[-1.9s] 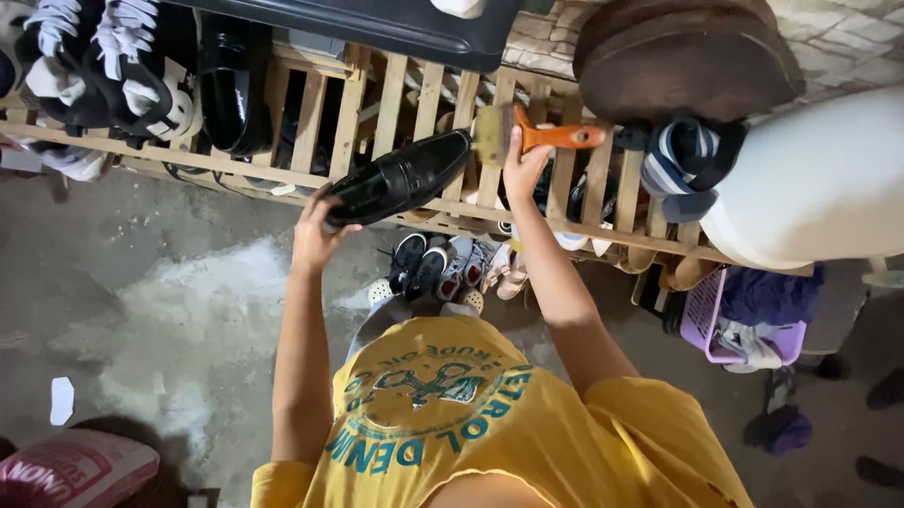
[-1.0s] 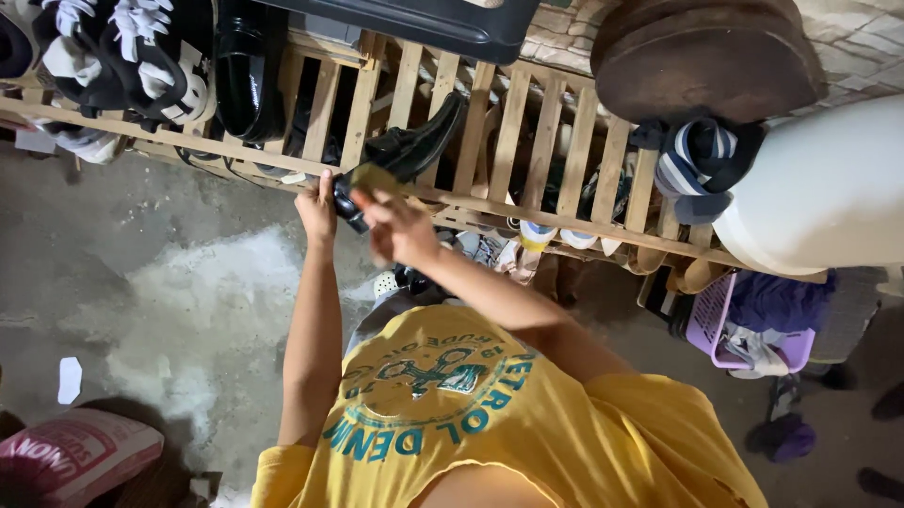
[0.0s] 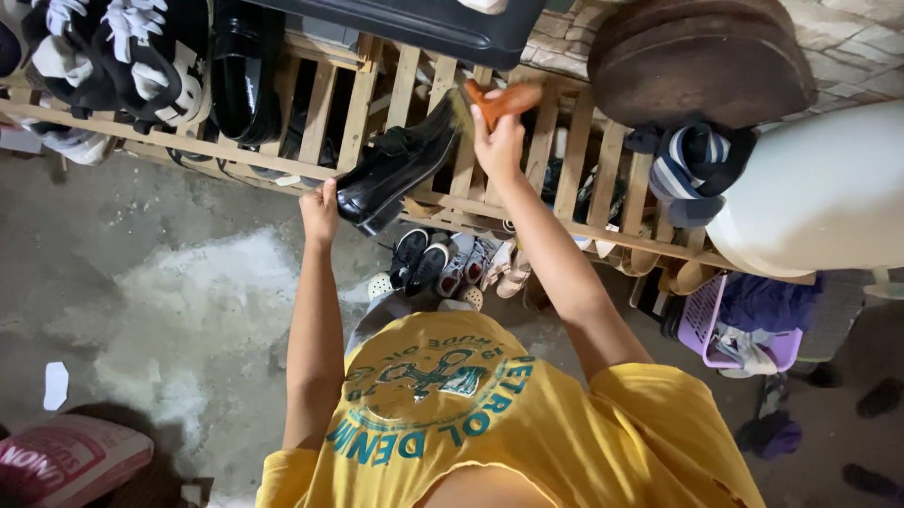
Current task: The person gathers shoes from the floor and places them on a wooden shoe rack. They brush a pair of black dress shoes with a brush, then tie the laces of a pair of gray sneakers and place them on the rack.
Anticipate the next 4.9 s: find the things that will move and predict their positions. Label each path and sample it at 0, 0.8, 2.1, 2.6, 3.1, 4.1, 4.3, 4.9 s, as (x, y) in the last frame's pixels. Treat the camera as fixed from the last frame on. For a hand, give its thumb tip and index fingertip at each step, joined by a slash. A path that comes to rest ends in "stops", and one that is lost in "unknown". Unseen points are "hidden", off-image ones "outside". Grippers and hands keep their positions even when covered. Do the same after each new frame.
black leather loafer: (397, 165) (410, 143) (417, 123) (423, 133) (376, 109) (353, 98) (350, 84) (350, 84)
orange-handled paintbrush: (489, 107) (398, 197) (512, 158) stops
left hand: (332, 177)/(335, 200) (337, 160)/(345, 189) (428, 192)/(406, 198) (405, 186)/(400, 171) (370, 179)/(368, 158) (353, 160)/(321, 115) (361, 161)/(328, 114) (452, 213)/(451, 167)
right hand: (471, 108)/(486, 95) (381, 197)/(389, 187) (502, 190)/(487, 157) (408, 223)/(436, 155) (375, 201)/(392, 139) (351, 165)/(350, 103) (363, 171)/(353, 108) (480, 218)/(489, 185)

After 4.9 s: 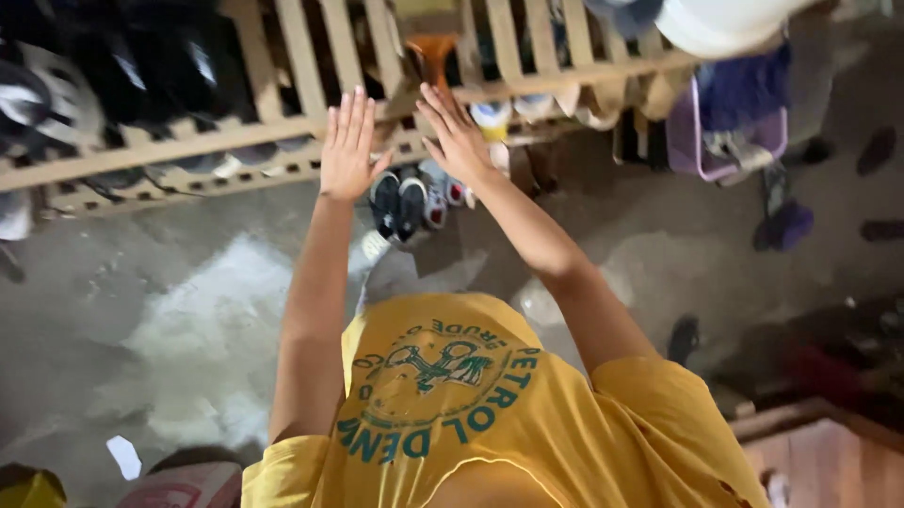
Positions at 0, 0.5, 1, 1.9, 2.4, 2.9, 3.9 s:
gray sneaker with red insole: (455, 186) (455, 186) (455, 186) (455, 186) (445, 168) (447, 181) (465, 180)
left hand: (395, 150)/(369, 102) (419, 178)/(400, 136) (408, 218)/(402, 182) (416, 230)/(424, 207) (418, 231)/(420, 227) (424, 230)/(427, 220) (429, 243)/(432, 231)
right hand: (426, 142)/(417, 102) (470, 161)/(467, 131) (457, 201)/(456, 173) (435, 212)/(430, 187) (448, 217)/(447, 199) (452, 221)/(453, 212) (463, 231)/(465, 220)

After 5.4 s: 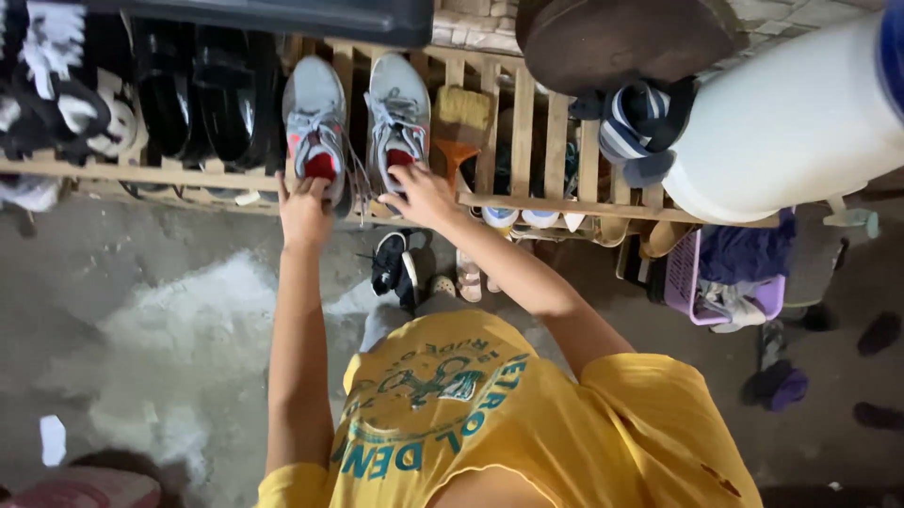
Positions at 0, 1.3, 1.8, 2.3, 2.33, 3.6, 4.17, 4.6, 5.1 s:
gray sneaker with red insole: (315, 133) (316, 93) stops
gray sneaker with red insole: (398, 127) (408, 106) (410, 101) (410, 113) (409, 113) (408, 115) (412, 121) stops
left hand: (329, 204)/(327, 180) (390, 107)/(385, 108) (388, 103)/(384, 105) (360, 130)/(355, 134) (360, 131)/(355, 135) (398, 129)/(396, 118) (399, 137)/(394, 137) (398, 130)/(391, 131) (383, 112)/(400, 124)
right hand: (387, 189)/(395, 168) (412, 97)/(410, 85) (423, 60)/(419, 61) (465, 72)/(457, 74) (465, 74)/(457, 75) (424, 117)/(428, 113) (428, 119)/(430, 115) (427, 115)/(429, 112) (422, 99)/(429, 110)

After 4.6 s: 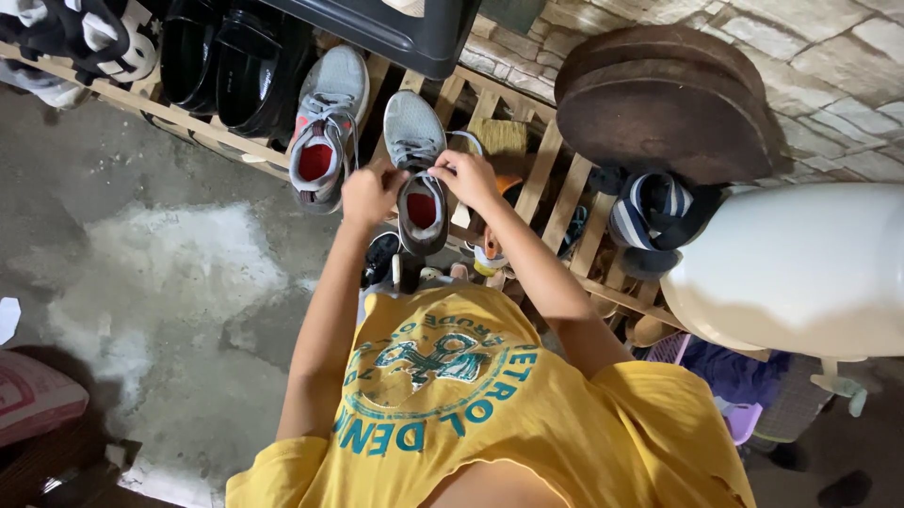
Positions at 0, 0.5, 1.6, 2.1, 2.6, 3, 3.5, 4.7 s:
left hand: (399, 176)/(392, 175) (385, 160)/(399, 175) (407, 164)/(391, 127) (402, 156)/(413, 141) (381, 182)/(383, 181) (386, 157)/(385, 134) (400, 168)/(396, 167) (383, 160)/(382, 174)
right hand: (429, 173)/(433, 171) (428, 157)/(432, 169) (415, 172)/(421, 154) (417, 157)/(419, 160) (444, 166)/(456, 165) (444, 179)/(440, 174) (434, 188)/(425, 167) (443, 170)/(443, 166)

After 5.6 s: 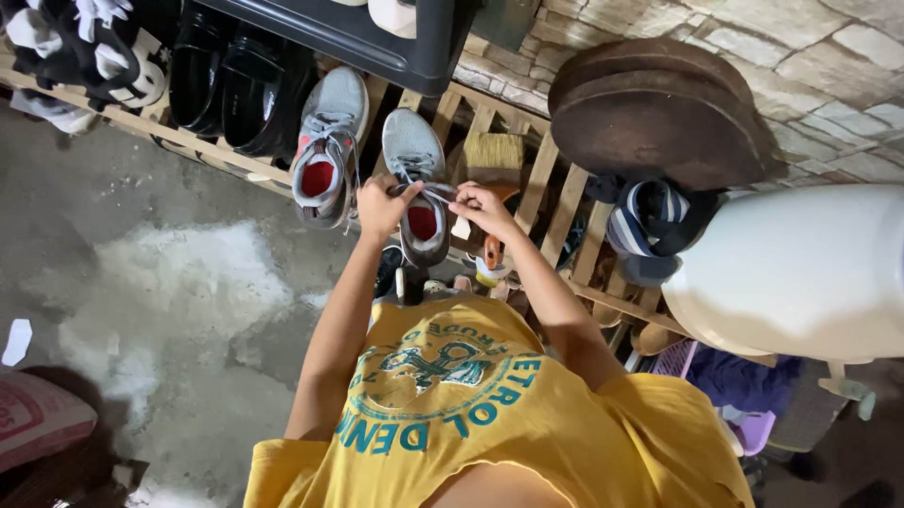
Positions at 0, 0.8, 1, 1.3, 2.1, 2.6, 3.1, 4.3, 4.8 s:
gray sneaker with red insole: (417, 185) (410, 192) (411, 190) (413, 186) (412, 188) (408, 186) (406, 184) (415, 172) (430, 163)
left hand: (424, 188)/(400, 195) (422, 187)/(415, 172) (419, 191)/(422, 165) (410, 192)/(413, 161) (415, 186)/(389, 140) (410, 191)/(379, 144) (412, 186)/(412, 167) (392, 190)/(389, 193) (423, 206)/(405, 173)
right hand: (450, 205)/(457, 206) (429, 172)/(424, 160) (425, 172)/(422, 154) (429, 170)/(424, 150) (420, 170)/(416, 158) (416, 186)/(416, 186) (416, 176)/(419, 180) (455, 192)/(460, 188) (439, 214)/(452, 172)

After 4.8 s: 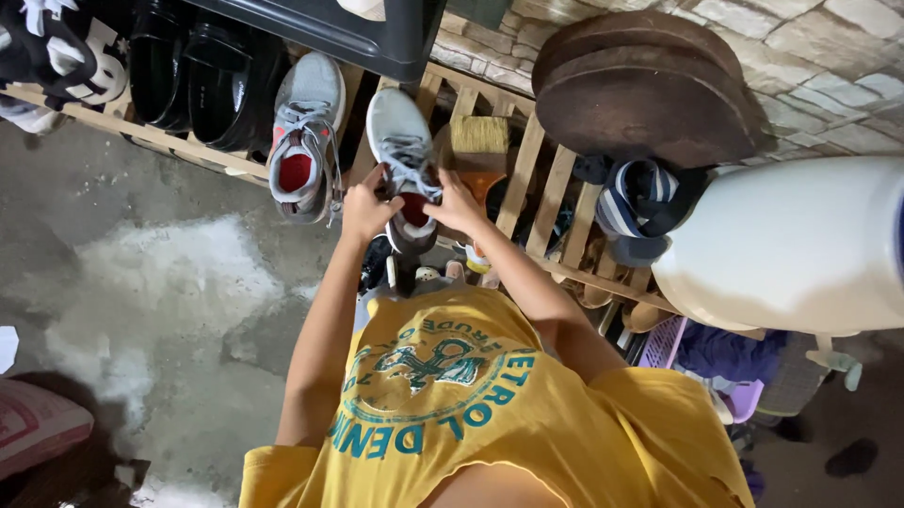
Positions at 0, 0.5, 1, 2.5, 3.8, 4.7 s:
gray sneaker with red insole: (304, 137) (304, 137) (317, 144) (393, 177) (400, 192) (398, 176)
gray sneaker with red insole: (404, 169) (438, 153) (426, 153) stops
left hand: (405, 204)/(385, 170) (426, 185)/(413, 159) (307, 194)/(293, 163) (404, 181)/(404, 174) (394, 181)/(392, 177) (420, 194)/(397, 163)
right hand: (423, 211)/(434, 167) (443, 194)/(459, 152) (335, 184)/(345, 149) (408, 176)/(408, 177) (420, 186)/(419, 185) (387, 139)/(385, 136)

